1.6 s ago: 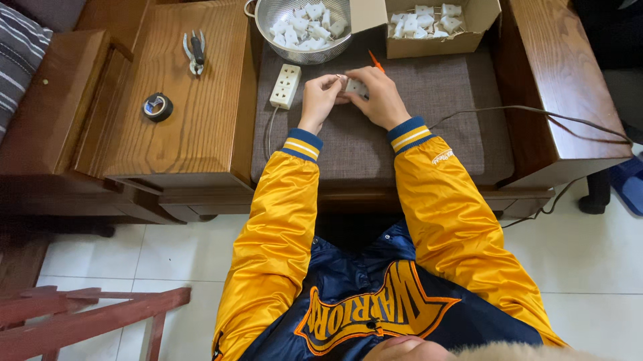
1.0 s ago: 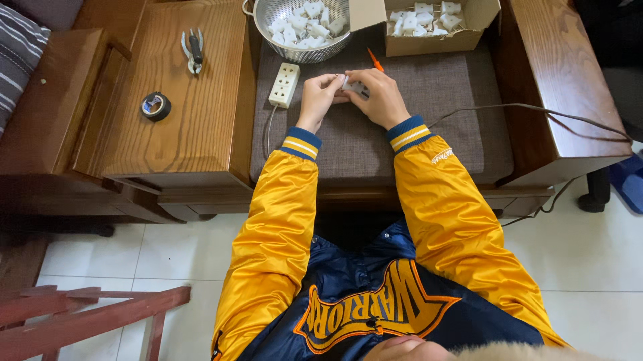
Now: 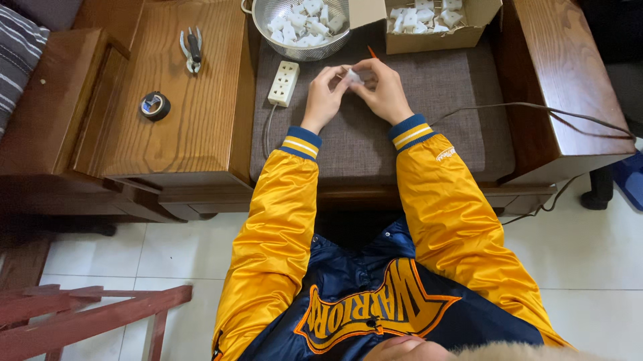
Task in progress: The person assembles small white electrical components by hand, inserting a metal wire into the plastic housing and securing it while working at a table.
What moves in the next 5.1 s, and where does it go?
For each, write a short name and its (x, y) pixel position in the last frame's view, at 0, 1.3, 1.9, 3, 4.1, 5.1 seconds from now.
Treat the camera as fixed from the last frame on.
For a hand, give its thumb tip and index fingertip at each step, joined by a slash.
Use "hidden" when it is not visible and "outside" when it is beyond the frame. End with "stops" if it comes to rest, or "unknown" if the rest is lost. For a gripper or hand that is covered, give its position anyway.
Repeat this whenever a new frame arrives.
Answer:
left hand: (351, 76)/(353, 70) (351, 74)/(353, 69) (346, 69)/(345, 64) (359, 83)/(354, 71) (341, 67)/(346, 69) (343, 68)/(347, 69)
right hand: (349, 84)/(354, 69) (350, 80)/(353, 91) (353, 82)/(352, 83) (353, 83)/(350, 72) stops

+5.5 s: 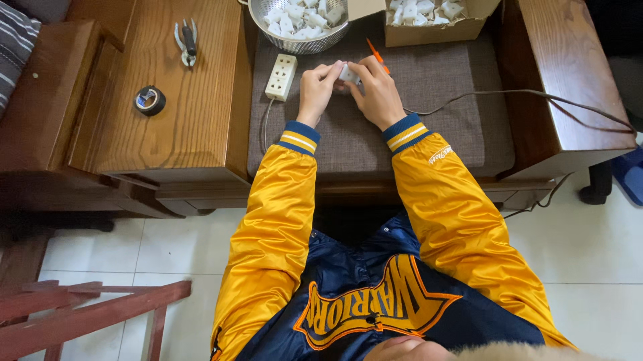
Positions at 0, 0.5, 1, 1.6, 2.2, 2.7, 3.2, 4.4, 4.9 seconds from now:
white plastic plug cover: (349, 73) (348, 73) (349, 74) (350, 74) (348, 75) (382, 66) stops
right hand: (348, 81)/(349, 65) (348, 82)/(348, 64) (348, 81)/(350, 64) (349, 82)/(348, 65) (348, 83)/(349, 67) (381, 69)/(387, 62) (355, 76)/(353, 71) stops

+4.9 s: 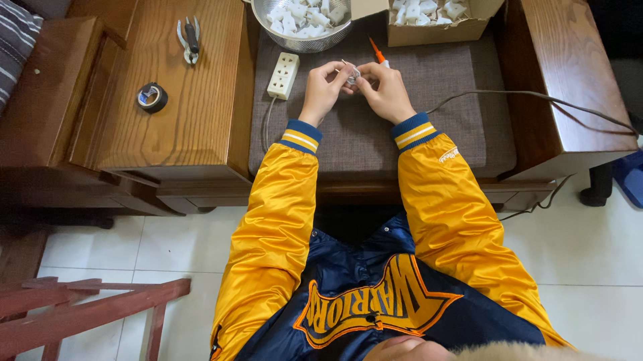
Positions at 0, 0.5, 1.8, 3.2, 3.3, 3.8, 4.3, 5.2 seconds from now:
white plastic plug cover: (384, 65) (377, 71) (378, 66) (358, 80) stops
right hand: (358, 78)/(353, 73) (376, 73)/(377, 65) (377, 67)/(384, 67) (351, 82)/(354, 73) stops

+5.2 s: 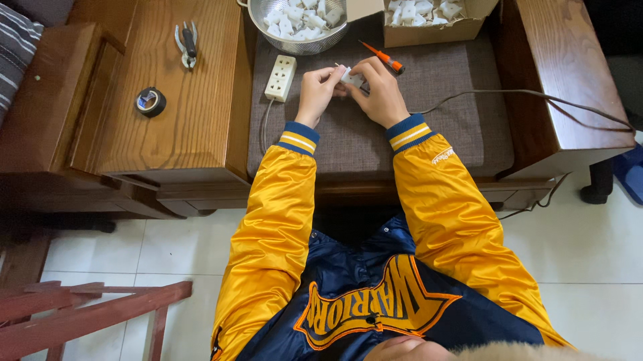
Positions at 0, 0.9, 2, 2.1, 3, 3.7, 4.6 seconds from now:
white plastic plug cover: (356, 80) (355, 79) (352, 76) (352, 76) (351, 76) (349, 67) (352, 69)
left hand: (344, 67)/(347, 82) (344, 65)/(348, 80) (341, 64)/(348, 72) (341, 64)/(349, 72) (341, 64)/(348, 75) (346, 67)/(347, 69) (351, 71)/(351, 65)

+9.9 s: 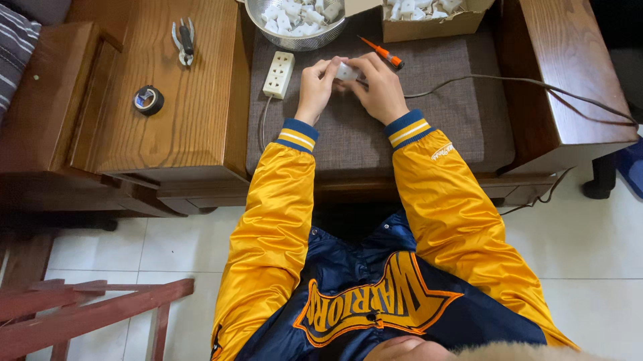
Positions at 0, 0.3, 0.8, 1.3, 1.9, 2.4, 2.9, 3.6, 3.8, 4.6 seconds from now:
white plastic plug cover: (349, 72) (349, 72) (348, 71) (367, 62) (366, 63) (356, 61) (367, 66) hidden hidden hidden
right hand: (350, 81)/(349, 63) (347, 80)/(350, 66) (349, 77)/(349, 62) (365, 67)/(371, 59) (366, 66)/(371, 62) (357, 66)/(358, 53) (369, 67)/(375, 62) (351, 76)/(350, 76) stops

